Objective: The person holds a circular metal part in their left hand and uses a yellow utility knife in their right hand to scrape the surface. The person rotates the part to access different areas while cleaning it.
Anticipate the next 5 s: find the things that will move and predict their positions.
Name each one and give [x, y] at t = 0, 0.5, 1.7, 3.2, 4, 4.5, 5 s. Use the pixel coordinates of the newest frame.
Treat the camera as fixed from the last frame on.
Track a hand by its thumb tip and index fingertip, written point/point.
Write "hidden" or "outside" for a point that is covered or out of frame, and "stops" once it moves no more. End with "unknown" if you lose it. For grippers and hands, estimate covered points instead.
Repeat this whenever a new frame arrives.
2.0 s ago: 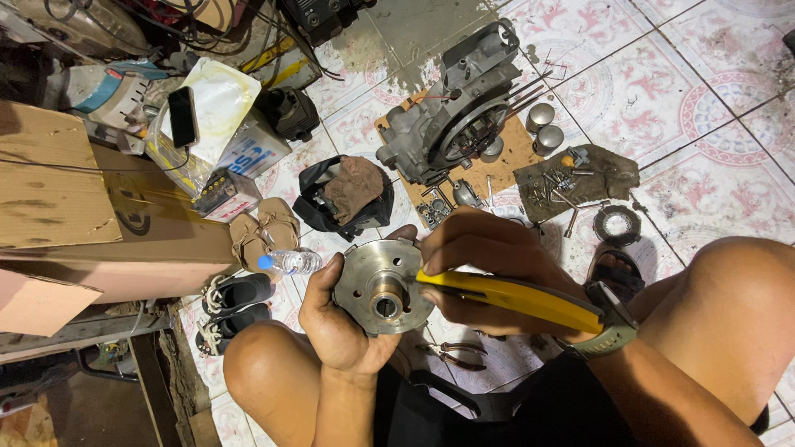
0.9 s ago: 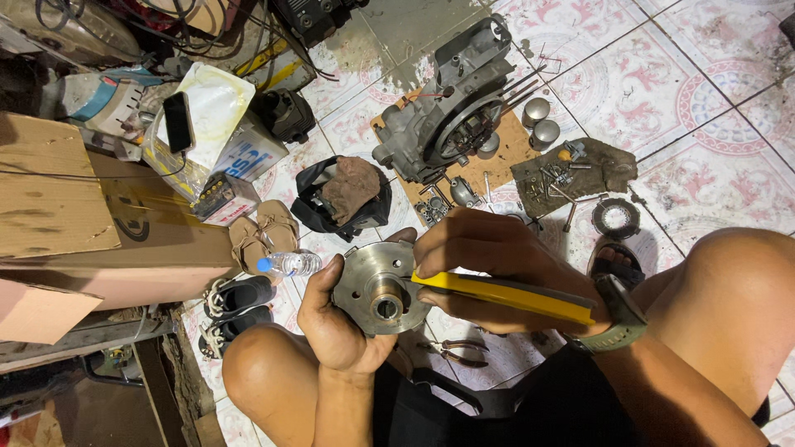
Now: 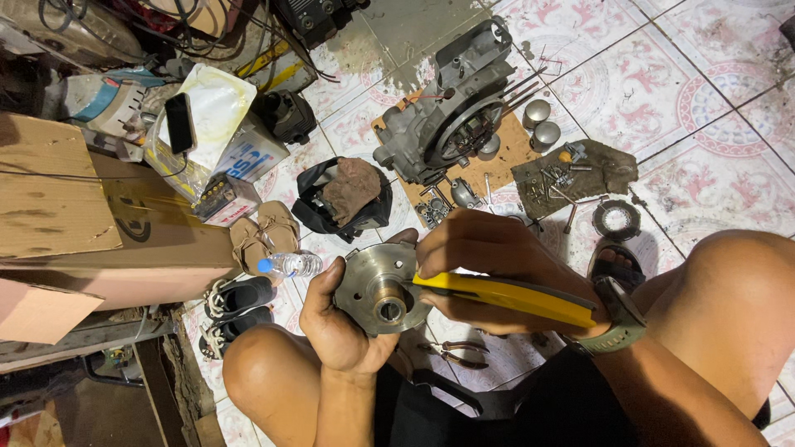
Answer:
circular metal flywheel with central hub: [385, 289] [387, 291] [404, 284] [409, 286] stops
yellow utility knife: [503, 294] [494, 292] [476, 278] [463, 257] stops
left hand: [337, 271]/[409, 242] [344, 274]/[405, 251] [362, 265]/[411, 246] [367, 269]/[402, 256] stops
right hand: [427, 302]/[423, 285] [421, 305]/[412, 283] [421, 286]/[412, 254] [415, 279]/[408, 248] [413, 278]/[407, 250] [414, 276]/[411, 247] [414, 279]/[415, 255]

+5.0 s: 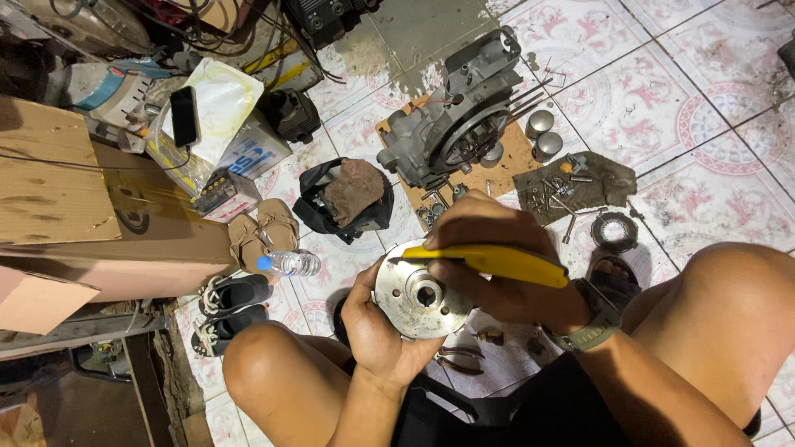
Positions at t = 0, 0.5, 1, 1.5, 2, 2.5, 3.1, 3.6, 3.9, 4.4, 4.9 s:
circular metal flywheel with central hub: [422, 289] [422, 287] [424, 290] [421, 288] [423, 287] [421, 287] [411, 260] [422, 261] [438, 254] [434, 265] [412, 273]
yellow utility knife: [484, 260] [484, 260] [488, 263] [484, 264] [487, 260] [484, 265] [476, 249] [475, 253] [495, 235] [493, 248] [497, 274]
left hand: [382, 269]/[424, 255] [382, 268]/[419, 251] [384, 270]/[420, 256] [382, 265]/[413, 258] [381, 266]/[419, 254] [380, 266]/[413, 258] [366, 260]/[376, 225] [385, 258]/[409, 280] [384, 259]/[424, 255] [405, 263]/[428, 234] [383, 247]/[393, 255]
right hand: [434, 278]/[435, 254] [429, 281]/[435, 259] [435, 281]/[439, 262] [434, 285]/[433, 262] [437, 280]/[438, 256] [435, 284]/[430, 267] [438, 237]/[429, 209] [443, 243]/[431, 223] [459, 222]/[449, 208] [459, 236]/[443, 208] [464, 262]/[443, 216]

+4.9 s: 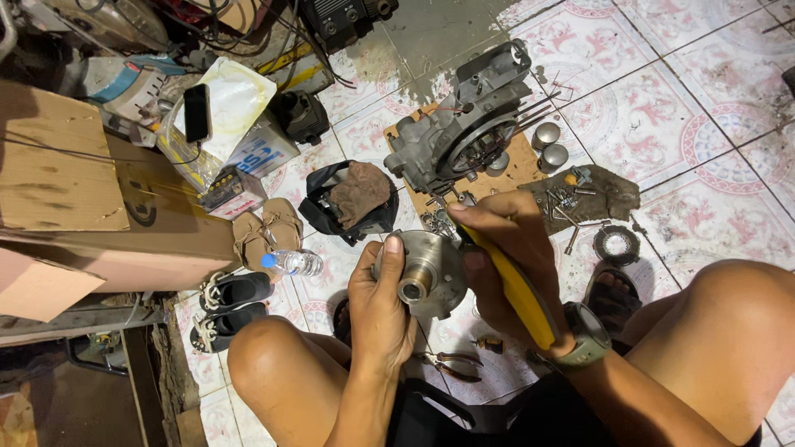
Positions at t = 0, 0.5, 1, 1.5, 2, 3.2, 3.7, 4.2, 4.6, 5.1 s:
circular metal flywheel with central hub: [421, 273] [406, 262] [408, 268] [410, 269] [411, 272] [414, 274] stops
yellow utility knife: [507, 276] [485, 271] [484, 267] [482, 268] [480, 274] [483, 270] [482, 279] stops
left hand: [392, 248]/[401, 256] [347, 243]/[399, 235] [359, 251]/[413, 229] [366, 253]/[412, 231] [369, 259]/[412, 236] [374, 257]/[421, 233] [376, 258]/[417, 243] [379, 258]/[420, 240] [381, 260]/[422, 246] [379, 260]/[421, 247]
right hand: [476, 262]/[457, 218] [450, 264]/[444, 240] [445, 257]/[441, 240] [446, 263]/[442, 243] [444, 268]/[441, 244] [443, 270]/[437, 249] [439, 281]/[437, 256] stops

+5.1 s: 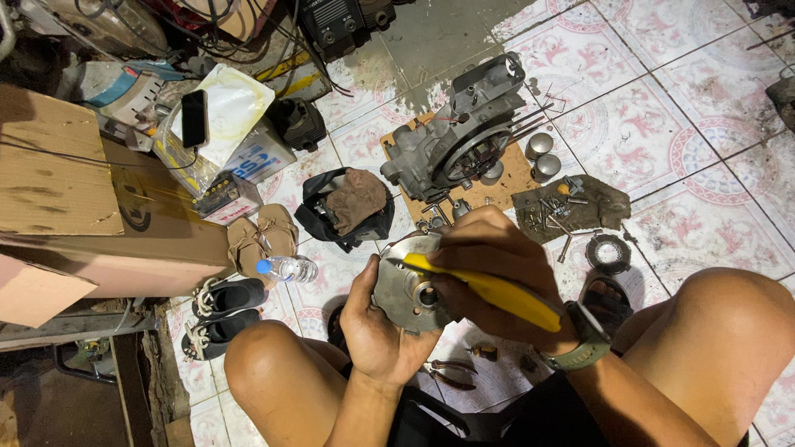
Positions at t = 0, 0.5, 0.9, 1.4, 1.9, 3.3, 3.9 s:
circular metal flywheel with central hub: [415, 283] [416, 282] [416, 284] [418, 284] [417, 284] [421, 285] [419, 266]
yellow utility knife: [483, 286] [487, 285] [495, 282] [495, 284] [492, 288] [488, 289] [492, 249]
left hand: [376, 266]/[418, 254] [377, 266]/[420, 247] [373, 266]/[418, 251] [375, 266]/[411, 248] [375, 267]/[415, 249] [379, 266]/[423, 249] [368, 270]/[386, 235]
right hand: [440, 287]/[437, 266] [444, 284]/[441, 262] [453, 279]/[448, 258] [452, 285]/[446, 262] [450, 291]/[446, 264] [443, 292]/[446, 269] [463, 236]/[456, 196]

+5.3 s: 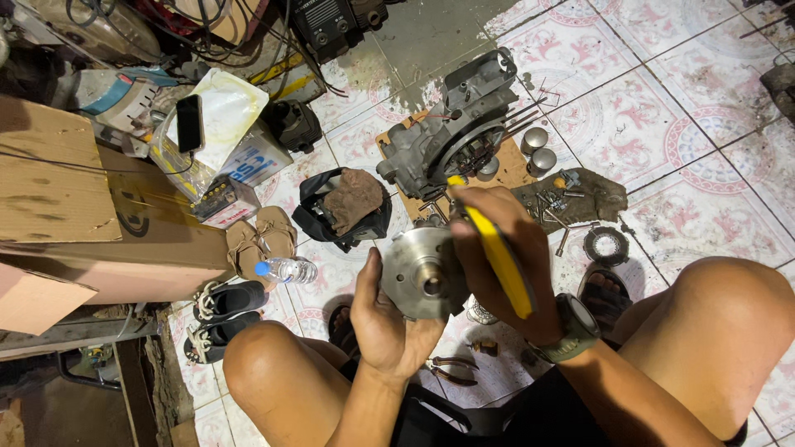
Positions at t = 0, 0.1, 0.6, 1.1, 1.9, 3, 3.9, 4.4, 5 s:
circular metal flywheel with central hub: [422, 273] [419, 272] [406, 273] [405, 275] [408, 276] [411, 276] stops
yellow utility knife: [492, 243] [502, 254] [478, 278] [476, 283] [479, 282] [482, 284] [488, 280] [486, 278] [479, 281]
left hand: [374, 257]/[436, 237] [367, 259]/[427, 235] [358, 264]/[404, 242] [359, 265]/[409, 234] [362, 266]/[406, 243] [364, 264]/[406, 247] [364, 266]/[408, 249] [367, 264]/[416, 243] [371, 264]/[422, 242]
right hand: [461, 233]/[457, 197] [473, 243]/[465, 209] [439, 276]/[434, 250] [438, 278]/[434, 255] [443, 277]/[436, 254] [440, 280]/[436, 256] [445, 280]/[440, 253] [447, 275]/[443, 251] [442, 277]/[436, 257]

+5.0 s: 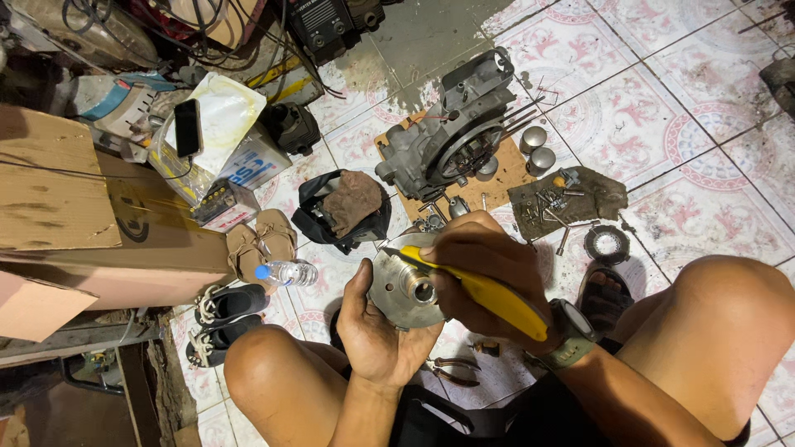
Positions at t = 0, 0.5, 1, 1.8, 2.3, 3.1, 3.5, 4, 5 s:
yellow utility knife: [476, 286] [476, 287] [481, 286] [486, 283] [484, 288] [490, 283] [492, 276] [492, 279] [490, 284]
right hand: [438, 282]/[432, 262] [437, 284]/[427, 263] [437, 287]/[432, 267] [443, 293]/[435, 267] [440, 299]/[434, 272] [442, 292]/[438, 267] [448, 283]/[437, 269] [447, 285]/[439, 270] [446, 292]/[432, 278]

